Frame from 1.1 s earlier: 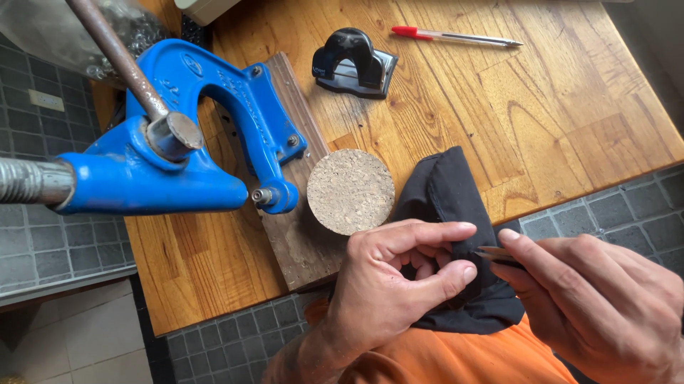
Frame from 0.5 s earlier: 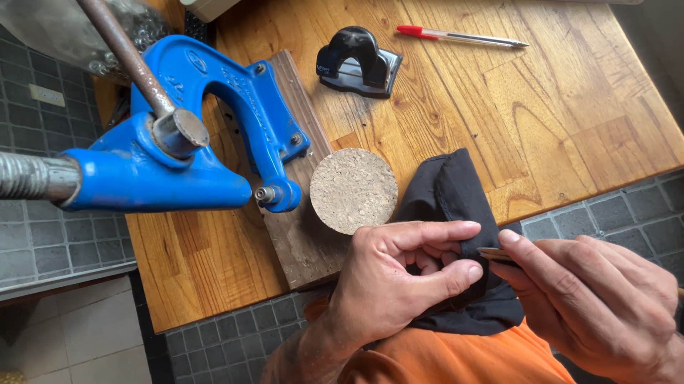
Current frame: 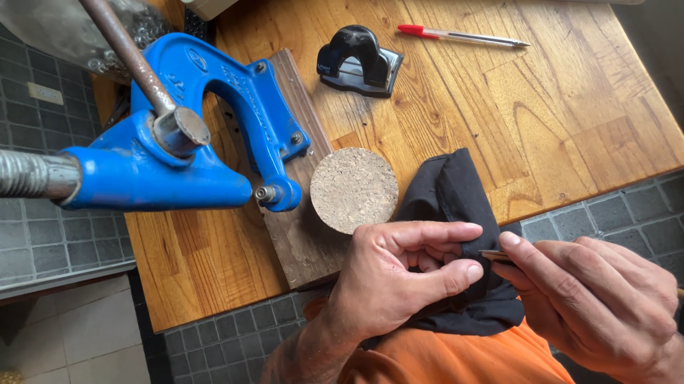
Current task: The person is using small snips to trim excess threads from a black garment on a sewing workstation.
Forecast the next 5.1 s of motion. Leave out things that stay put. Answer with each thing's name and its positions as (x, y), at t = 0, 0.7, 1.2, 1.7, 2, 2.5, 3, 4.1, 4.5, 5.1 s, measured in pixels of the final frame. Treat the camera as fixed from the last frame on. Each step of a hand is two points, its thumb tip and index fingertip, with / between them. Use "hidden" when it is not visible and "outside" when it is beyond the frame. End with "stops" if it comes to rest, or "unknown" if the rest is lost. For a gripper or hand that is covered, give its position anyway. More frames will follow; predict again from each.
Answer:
small thread snips: (508, 257) (508, 261) (509, 258) (518, 257) (518, 255) (519, 257) (518, 253) (511, 274) (510, 285) (511, 255)
left hand: (477, 271)/(477, 231) (477, 267)/(476, 229) (478, 264)/(473, 225) (484, 261)/(477, 225) (484, 259)/(476, 226) (486, 259)/(478, 228) (487, 258)/(482, 226) (469, 281)/(455, 186) (464, 254)/(461, 217) (473, 266)/(435, 177)
right hand: (510, 263)/(511, 241) (504, 271)/(502, 243) (504, 266)/(504, 237) (503, 268)/(506, 238) (501, 266)/(503, 238) (503, 264)/(506, 241) (504, 258)/(516, 232) (501, 288)/(503, 251) (493, 295)/(499, 264) (512, 262)/(511, 234)

